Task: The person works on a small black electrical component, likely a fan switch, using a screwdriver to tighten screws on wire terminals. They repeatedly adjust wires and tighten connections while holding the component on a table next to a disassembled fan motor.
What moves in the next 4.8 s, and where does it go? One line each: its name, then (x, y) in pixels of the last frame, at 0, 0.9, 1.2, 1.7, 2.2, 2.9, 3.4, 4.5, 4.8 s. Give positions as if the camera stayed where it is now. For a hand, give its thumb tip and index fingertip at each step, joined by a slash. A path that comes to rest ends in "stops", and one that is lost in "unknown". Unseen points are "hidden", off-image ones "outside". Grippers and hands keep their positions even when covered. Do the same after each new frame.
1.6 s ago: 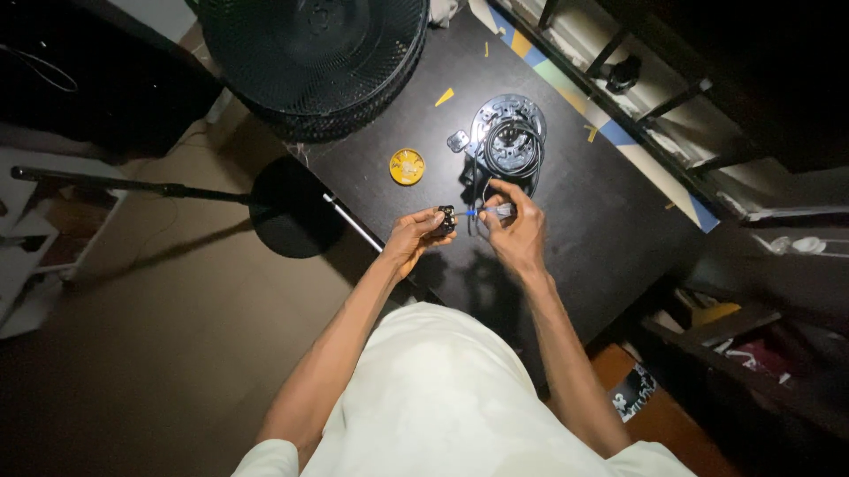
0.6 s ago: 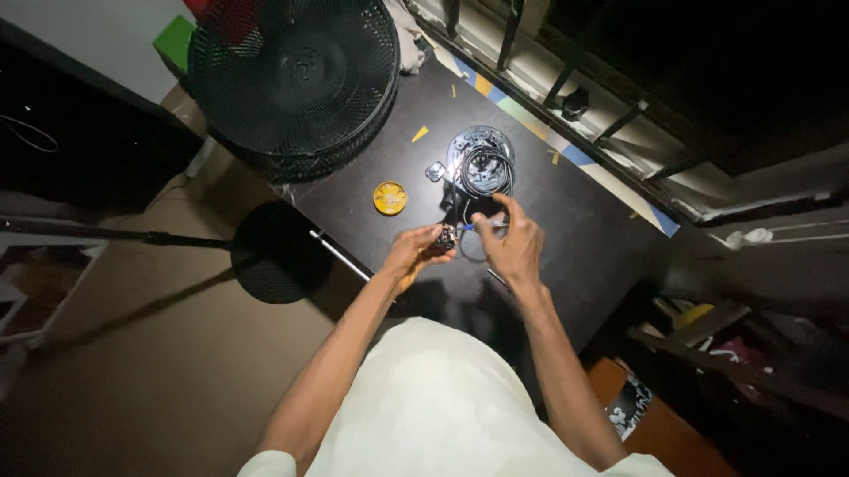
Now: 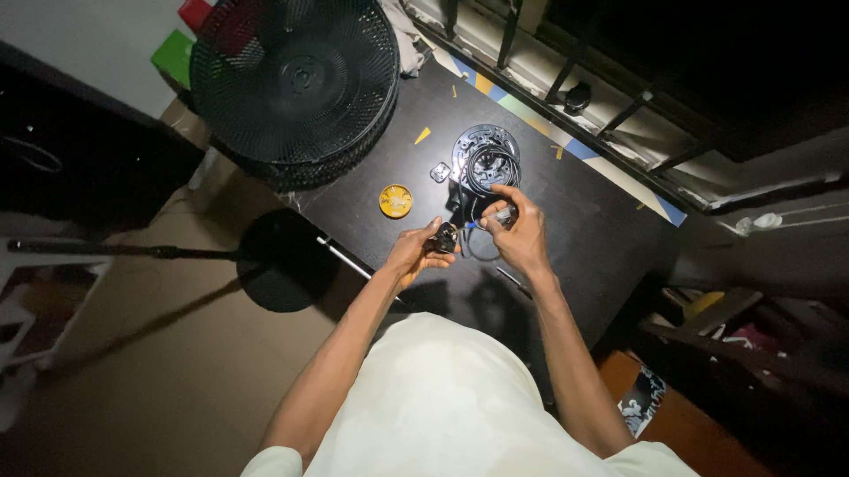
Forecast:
small black electrical plug body: (446, 238) (458, 214) (461, 214) (465, 211) (470, 207) (457, 193) (456, 197) (459, 199) (461, 203)
screwdriver with blue and clear handle: (488, 221) (523, 254) (525, 263) (524, 256) hidden hidden hidden hidden hidden
coiled black power cord: (492, 174) (492, 174) (492, 174) (492, 174) (508, 182) (488, 168) stops
left hand: (437, 218)/(452, 235) (448, 203)/(467, 201) (452, 201)/(469, 205) (453, 203)/(467, 202) (484, 216)/(485, 213) (468, 199)/(475, 200) (469, 204)/(475, 205) (471, 206)/(476, 208) (476, 214)/(480, 214)
right hand: (484, 218)/(491, 188) (529, 266)/(527, 261) (530, 283)/(524, 279) (509, 253)/(508, 246) (508, 234)/(510, 229) (505, 216)/(491, 213) (491, 222)/(481, 217) (490, 225)/(486, 223) (498, 225)/(493, 222)

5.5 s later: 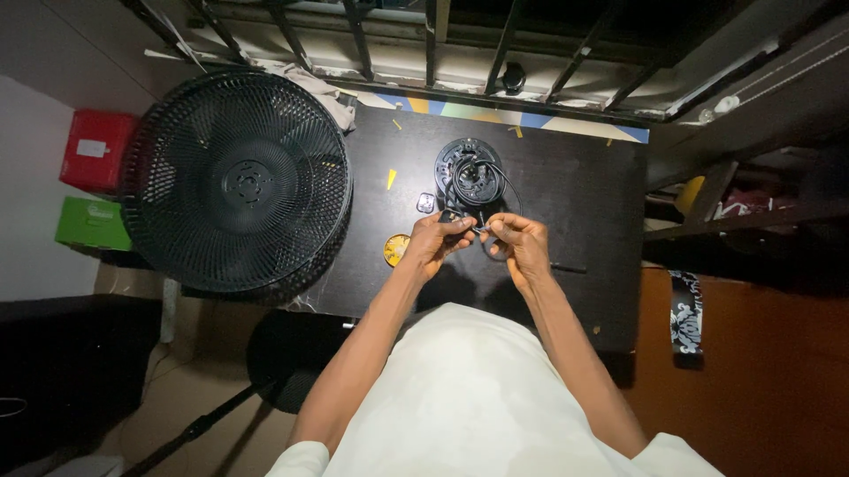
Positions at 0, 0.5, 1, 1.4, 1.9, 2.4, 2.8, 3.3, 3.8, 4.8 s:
left hand: (467, 220)/(470, 219) (471, 220)/(471, 215) (471, 218)/(470, 214) (472, 217)/(470, 213) (469, 207)/(457, 203) stops

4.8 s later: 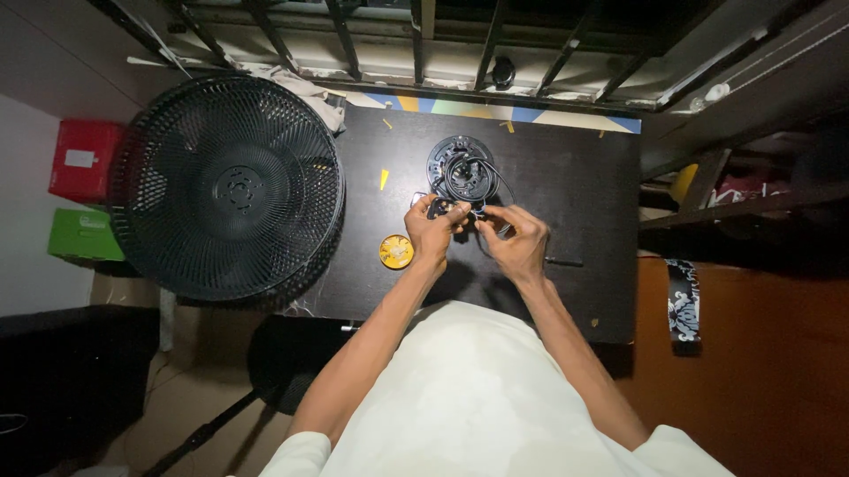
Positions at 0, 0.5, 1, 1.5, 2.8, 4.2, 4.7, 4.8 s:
right hand: (480, 222)/(486, 208) (483, 220)/(485, 213) (483, 224)/(483, 215) (485, 217)/(481, 221) (484, 218)/(485, 216) (485, 223)/(480, 225) stops

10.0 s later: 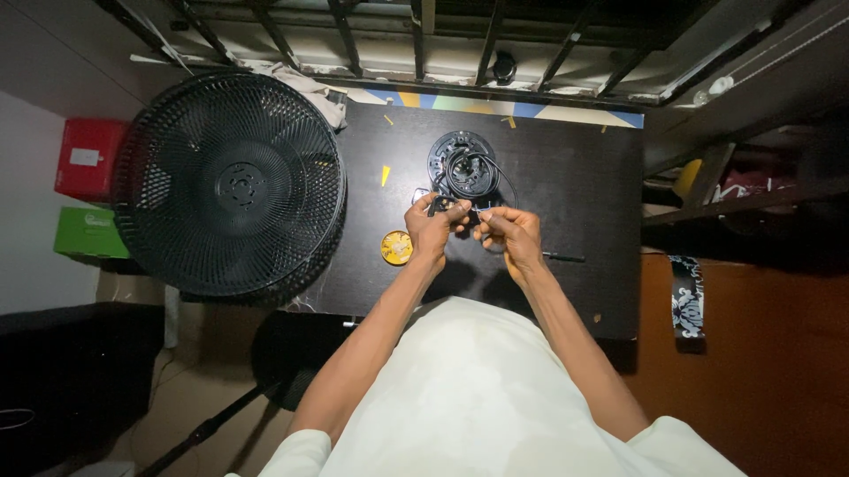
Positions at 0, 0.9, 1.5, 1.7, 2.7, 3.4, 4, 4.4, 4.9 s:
small black electrical plug body: (439, 204) (440, 205) (443, 205) (440, 205) (470, 210) (445, 196) (464, 206) (465, 210) (467, 214)
left hand: (467, 203)/(454, 200) (465, 203)/(452, 199) (468, 204)/(454, 199) (466, 202)/(452, 199) (452, 200)/(473, 199) (431, 201)/(436, 180) (452, 207)/(460, 189) stops
right hand: (486, 214)/(480, 217) (487, 210)/(482, 217) (494, 210)/(484, 218) (489, 209)/(482, 218) (520, 189)/(515, 187) (487, 193)/(483, 192) (480, 204)/(480, 203) (483, 206)/(483, 205) (492, 201)/(491, 201)

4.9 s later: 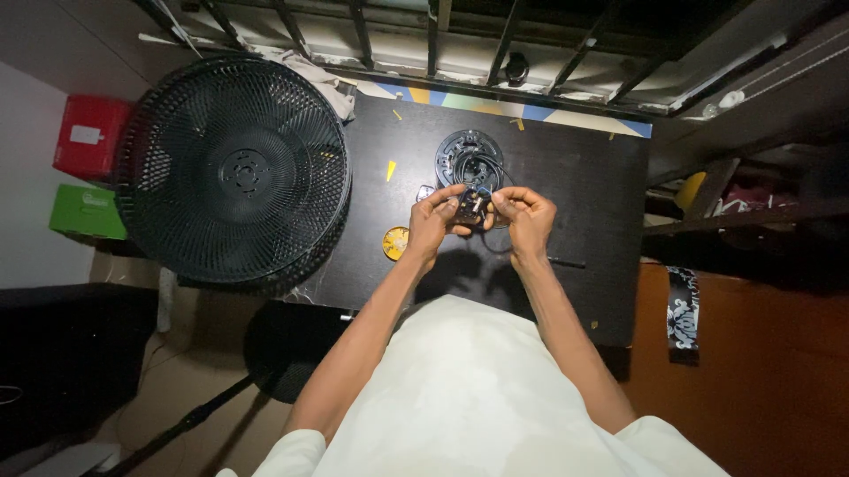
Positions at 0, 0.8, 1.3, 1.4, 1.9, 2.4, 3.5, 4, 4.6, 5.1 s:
small black electrical plug body: (470, 208) (456, 221) (457, 224) (456, 224) (457, 218) (468, 203) stops
left hand: (455, 200)/(465, 187) (460, 199)/(477, 201) (463, 200)/(473, 207) (464, 201)/(472, 209) (438, 184)/(469, 200) (450, 200)/(461, 183) (464, 203)/(473, 192) (466, 205)/(475, 199) (466, 204)/(469, 192) (477, 221)/(470, 188)

